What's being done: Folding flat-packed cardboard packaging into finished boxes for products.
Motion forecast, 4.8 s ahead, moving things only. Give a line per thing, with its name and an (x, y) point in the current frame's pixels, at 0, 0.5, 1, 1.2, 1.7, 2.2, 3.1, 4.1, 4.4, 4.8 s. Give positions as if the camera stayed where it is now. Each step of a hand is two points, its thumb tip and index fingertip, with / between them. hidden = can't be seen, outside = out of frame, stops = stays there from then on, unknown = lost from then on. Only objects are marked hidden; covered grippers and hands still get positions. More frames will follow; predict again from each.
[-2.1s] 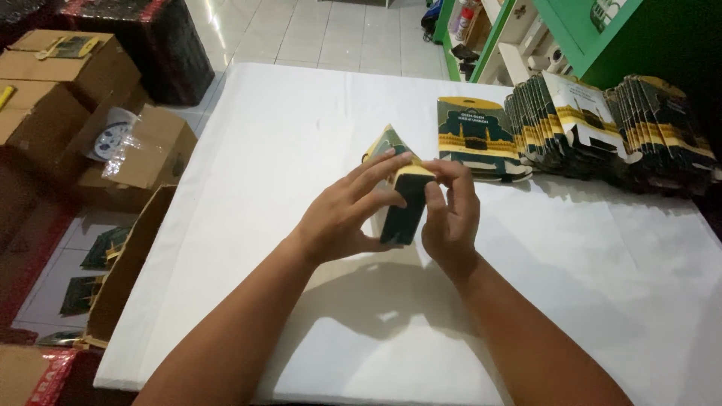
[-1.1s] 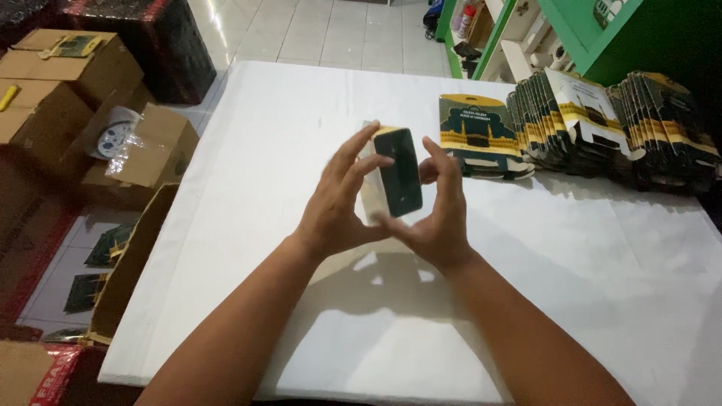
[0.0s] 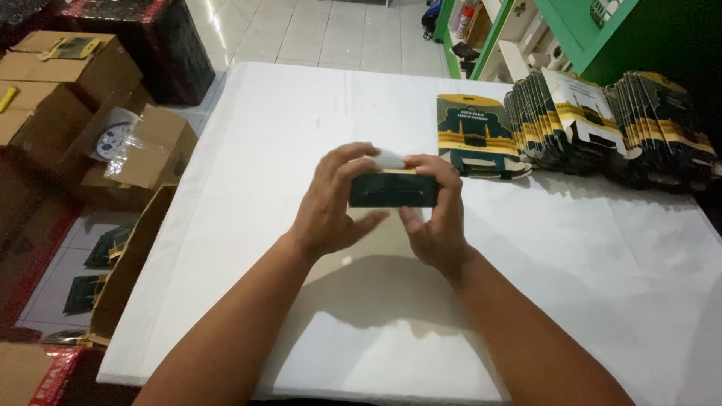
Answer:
green and yellow cardboard gift box: (391, 185) (392, 126) (394, 170) (377, 168) (399, 192) (392, 179) (378, 178) (379, 182) (374, 182) (372, 184)
left hand: (393, 210)/(380, 163) (356, 161)/(335, 137) (388, 190)/(332, 121) (400, 217)/(349, 120) (399, 225)/(388, 152) (400, 215)/(370, 137) (340, 161)/(358, 149) (370, 179)/(354, 173) (371, 174)/(359, 157) (377, 182)/(374, 172)
right hand: (401, 206)/(419, 170) (423, 168)/(478, 135) (424, 165)/(434, 155) (418, 173)/(410, 167) (449, 174)/(447, 170) (410, 208)/(425, 178) (401, 187)/(412, 168) (398, 189)/(414, 172) (397, 185)/(408, 171) (381, 191)/(381, 155)

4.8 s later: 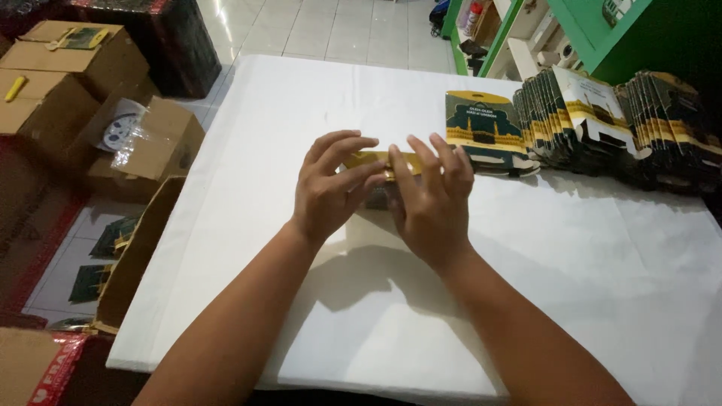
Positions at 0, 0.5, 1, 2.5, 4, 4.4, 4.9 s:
green and yellow cardboard gift box: (381, 177) (385, 179) (360, 169) hidden hidden hidden hidden
green and yellow cardboard gift box: (484, 129) (484, 129) (484, 129) (484, 126) (403, 158) (384, 145) (411, 160)
left hand: (386, 175)/(384, 166) (385, 173)/(382, 161) (336, 203)/(325, 165) (395, 190)/(389, 178) (382, 178)/(377, 162) (399, 210)/(359, 122) (414, 213)/(385, 132)
right hand: (390, 184)/(391, 148) (412, 183)/(422, 151) (396, 208)/(394, 184) (442, 133)/(469, 117) (440, 168)/(429, 148) (411, 205)/(397, 155) (418, 194)/(428, 163)

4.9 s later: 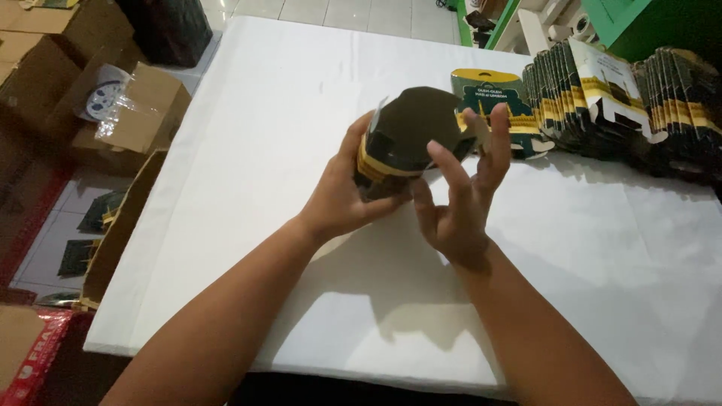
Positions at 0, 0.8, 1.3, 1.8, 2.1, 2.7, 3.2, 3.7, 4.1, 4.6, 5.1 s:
green and yellow cardboard gift box: (412, 144) (404, 162) (389, 147) (401, 150) (403, 150) (407, 149) (412, 148) (415, 156) (409, 146) (408, 145) (406, 141)
left hand: (412, 201)/(383, 111) (380, 165)/(388, 153) (366, 135)/(384, 128) (399, 180)/(399, 166) (396, 187)/(395, 147) (399, 200)/(407, 176) (383, 169)/(371, 110) (412, 202)/(413, 151) (397, 184)/(401, 165) (398, 184)/(393, 160) (395, 180)/(383, 147)
right hand: (418, 182)/(430, 147) (424, 172)/(418, 161) (419, 192)/(432, 160) (414, 198)/(439, 164) (405, 178)/(414, 166) (393, 197)/(401, 166) (446, 161)/(461, 141) (415, 197)/(409, 175) (412, 184)/(422, 180) (414, 181)/(415, 175) (393, 217)/(384, 176)

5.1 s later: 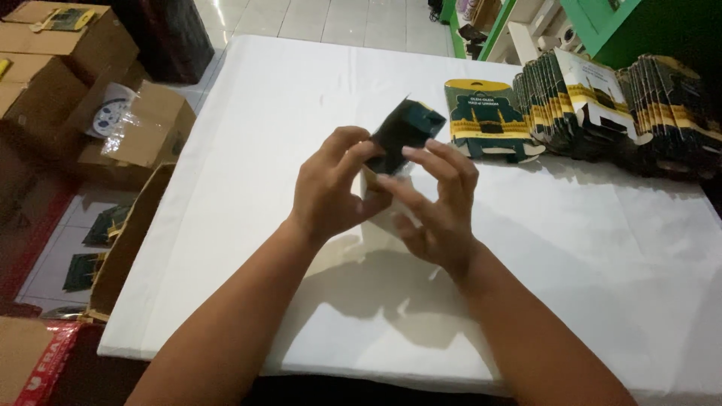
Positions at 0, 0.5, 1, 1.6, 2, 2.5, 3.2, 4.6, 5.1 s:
green and yellow cardboard gift box: (399, 144) (409, 170) (409, 173) (410, 172) (410, 170) (392, 167) (385, 162) (405, 165) (407, 175)
left hand: (391, 182)/(379, 151) (384, 179)/(393, 155) (394, 195)/(376, 171) (392, 189)/(374, 180) (393, 187)/(376, 168) (393, 182)/(402, 166) (393, 176)/(386, 171) (408, 219)/(408, 166) (400, 225)/(417, 182)
right hand: (390, 216)/(380, 178) (436, 171)/(429, 164) (406, 174)/(416, 182) (408, 177)/(422, 188) (430, 181)/(423, 181) (410, 177)/(412, 158) (398, 181)/(413, 149) (421, 195)/(437, 134) (439, 172)/(440, 149)

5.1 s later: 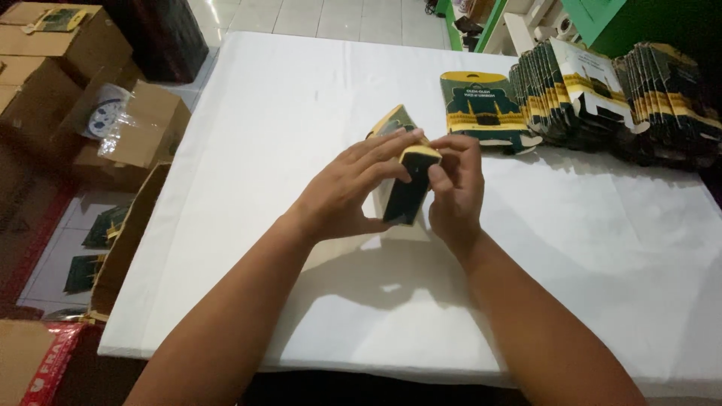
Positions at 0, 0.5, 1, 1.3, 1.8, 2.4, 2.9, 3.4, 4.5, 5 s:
green and yellow cardboard gift box: (403, 169) (398, 162) (399, 160) (397, 161) (391, 161) (396, 174) (394, 149) (412, 111) (397, 170) (387, 163)
left hand: (397, 220)/(412, 177) (400, 209)/(397, 160) (401, 207)/(395, 161) (399, 209)/(396, 160) (392, 182)/(370, 120) (399, 195)/(383, 152) (382, 166)/(370, 124) (402, 169)/(358, 122) (395, 196)/(386, 128) (371, 151)/(373, 134)
right hand: (434, 166)/(435, 142) (402, 180)/(423, 123) (413, 177)/(425, 126) (404, 181)/(425, 123) (405, 186)/(430, 136) (403, 193)/(422, 152) (411, 172)/(465, 112) (452, 137)/(465, 130) (428, 193)/(410, 172) (408, 175)/(412, 148)

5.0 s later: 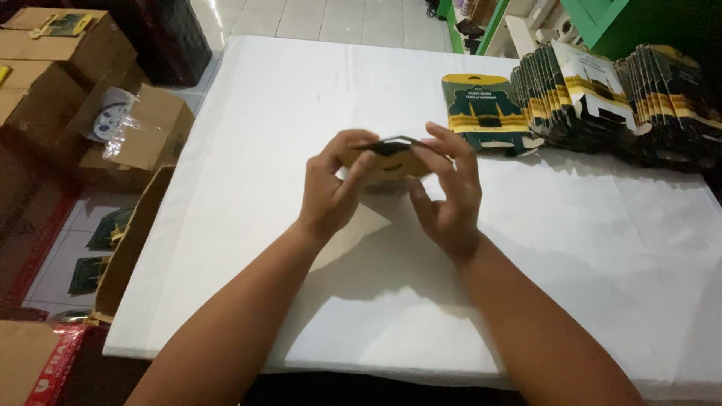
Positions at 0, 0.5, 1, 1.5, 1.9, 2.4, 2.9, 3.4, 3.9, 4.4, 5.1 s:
green and yellow cardboard gift box: (389, 165) (386, 161) (385, 160) (386, 166) (388, 165) (390, 164) (388, 161) (133, 155) hidden hidden hidden
left hand: (373, 152)/(375, 135) (345, 141)/(368, 135) (357, 148)/(358, 115) (373, 157)/(360, 165) (393, 165)/(389, 152) (394, 161)/(386, 155) (377, 192)/(360, 131) (120, 173)/(109, 163) (150, 171)/(136, 156) (388, 174)/(383, 162) (388, 185)/(386, 173)
right hand: (409, 176)/(414, 149) (410, 173)/(419, 148) (411, 175)/(430, 139) (406, 173)/(428, 159) (397, 169)/(416, 154) (422, 177)/(425, 140) (426, 163)/(451, 123) (382, 206)/(375, 191) (380, 205)/(374, 186) (390, 179)/(393, 173) (458, 121)/(485, 89)

